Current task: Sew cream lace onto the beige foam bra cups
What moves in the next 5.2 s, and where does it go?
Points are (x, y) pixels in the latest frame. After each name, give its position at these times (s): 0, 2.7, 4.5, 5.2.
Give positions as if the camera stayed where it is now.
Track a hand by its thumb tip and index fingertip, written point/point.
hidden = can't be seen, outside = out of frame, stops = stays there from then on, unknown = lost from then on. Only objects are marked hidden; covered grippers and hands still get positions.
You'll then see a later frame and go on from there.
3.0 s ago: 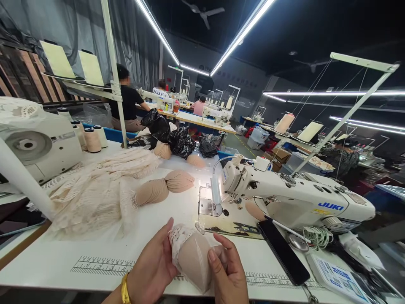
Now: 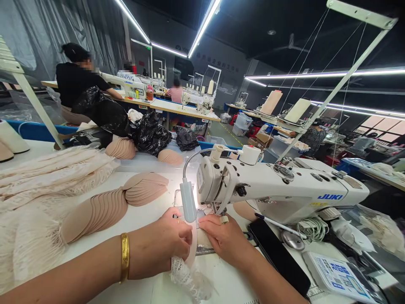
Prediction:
beige foam bra cup with cream lace: (190, 249) (192, 237) (194, 232) (194, 231)
left hand: (173, 254)/(179, 268) (174, 250)/(181, 247) (176, 226)/(177, 238) (177, 226)/(179, 236)

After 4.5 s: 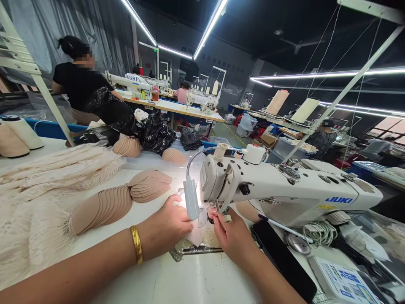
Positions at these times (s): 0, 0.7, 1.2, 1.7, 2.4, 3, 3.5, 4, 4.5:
beige foam bra cup with cream lace: (197, 230) (196, 229) (191, 222) (183, 196) stops
sheer cream lace piece: hidden hidden hidden hidden (105, 303) outside (141, 281) outside outside
beige foam bra cup: hidden hidden hidden hidden hidden hidden (149, 187) (134, 271) (153, 274)
left hand: (179, 223)/(180, 235) (180, 223)/(182, 233) (182, 234)/(186, 239) (183, 220)/(188, 224) outside (99, 272)/(96, 290) (145, 181)/(147, 172) (132, 244)/(127, 250) (147, 273)/(144, 268)
right hand: (217, 217)/(209, 216) (217, 222)/(208, 223) (212, 233)/(201, 236) (209, 227)/(199, 225) (173, 286)/(153, 285) outside (163, 237)/(168, 247) (175, 230)/(173, 249) (181, 258)/(173, 249)

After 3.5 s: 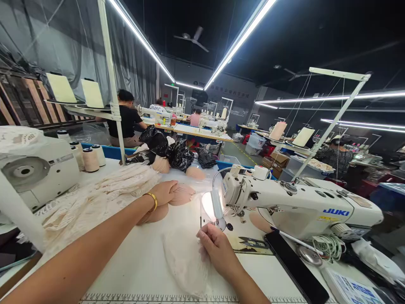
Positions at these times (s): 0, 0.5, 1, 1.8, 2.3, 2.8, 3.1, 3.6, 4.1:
sheer cream lace piece: (185, 258) (201, 270) (200, 265) (206, 231) (209, 232) (210, 230) (200, 206) (198, 204) (198, 201)
beige foam bra cup: (180, 195) (185, 246) (198, 246) (205, 228) (208, 228) (209, 225) (206, 213) (204, 208) (204, 206)
left hand: (178, 190)/(179, 183) (183, 227)/(178, 233) (194, 247)/(190, 245) (202, 230)/(201, 240) (204, 228)/(204, 239) (210, 226)/(205, 235) (214, 223)/(210, 228) (215, 224)/(215, 224) (215, 223)/(214, 224)
right hand: (198, 229)/(200, 238) (208, 221)/(205, 238) (215, 237)/(210, 230) (222, 236)/(212, 237) (222, 234)/(214, 236) (222, 234)/(216, 236) (224, 232)/(218, 233) stops

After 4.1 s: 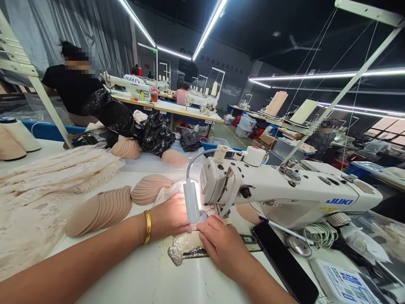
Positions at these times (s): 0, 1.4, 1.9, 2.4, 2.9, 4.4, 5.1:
sheer cream lace piece: (171, 197) (172, 196) (169, 212) (124, 282) outside outside (157, 303)
beige foam bra cup: (178, 203) (179, 206) (169, 215) (129, 302) outside outside outside
left hand: (192, 223)/(190, 225) (180, 220)/(188, 225) (172, 237)/(180, 245) outside outside/(143, 291) outside/(184, 276) (165, 275)/(173, 262)
right hand: (205, 234)/(197, 233) (206, 233)/(197, 232) (187, 240)/(188, 230) (157, 285)/(166, 254) outside/(181, 279) (198, 296)/(189, 252) (204, 270)/(195, 258)

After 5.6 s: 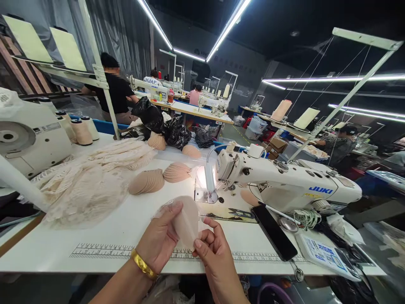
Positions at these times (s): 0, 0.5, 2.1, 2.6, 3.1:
sheer cream lace piece: (179, 218) (180, 240) (153, 233) (161, 233) (168, 232)
beige foam bra cup: (186, 222) (178, 271) (163, 239) (169, 237) (173, 235)
left hand: (185, 204)/(186, 204) (186, 242)/(191, 233) (154, 222)/(160, 217) (157, 223)/(164, 217) unknown
right hand: (198, 242)/(202, 224) (198, 218)/(200, 203) unknown

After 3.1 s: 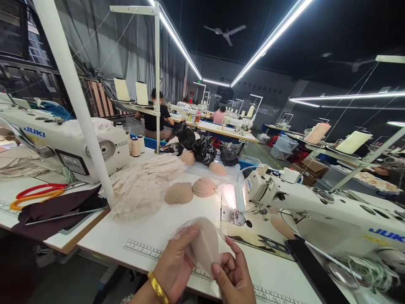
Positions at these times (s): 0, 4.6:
sheer cream lace piece: (199, 241) (237, 232)
beige foam bra cup: (204, 245) (233, 218)
right hand: (218, 260)/(225, 238) (256, 226)/(246, 223)

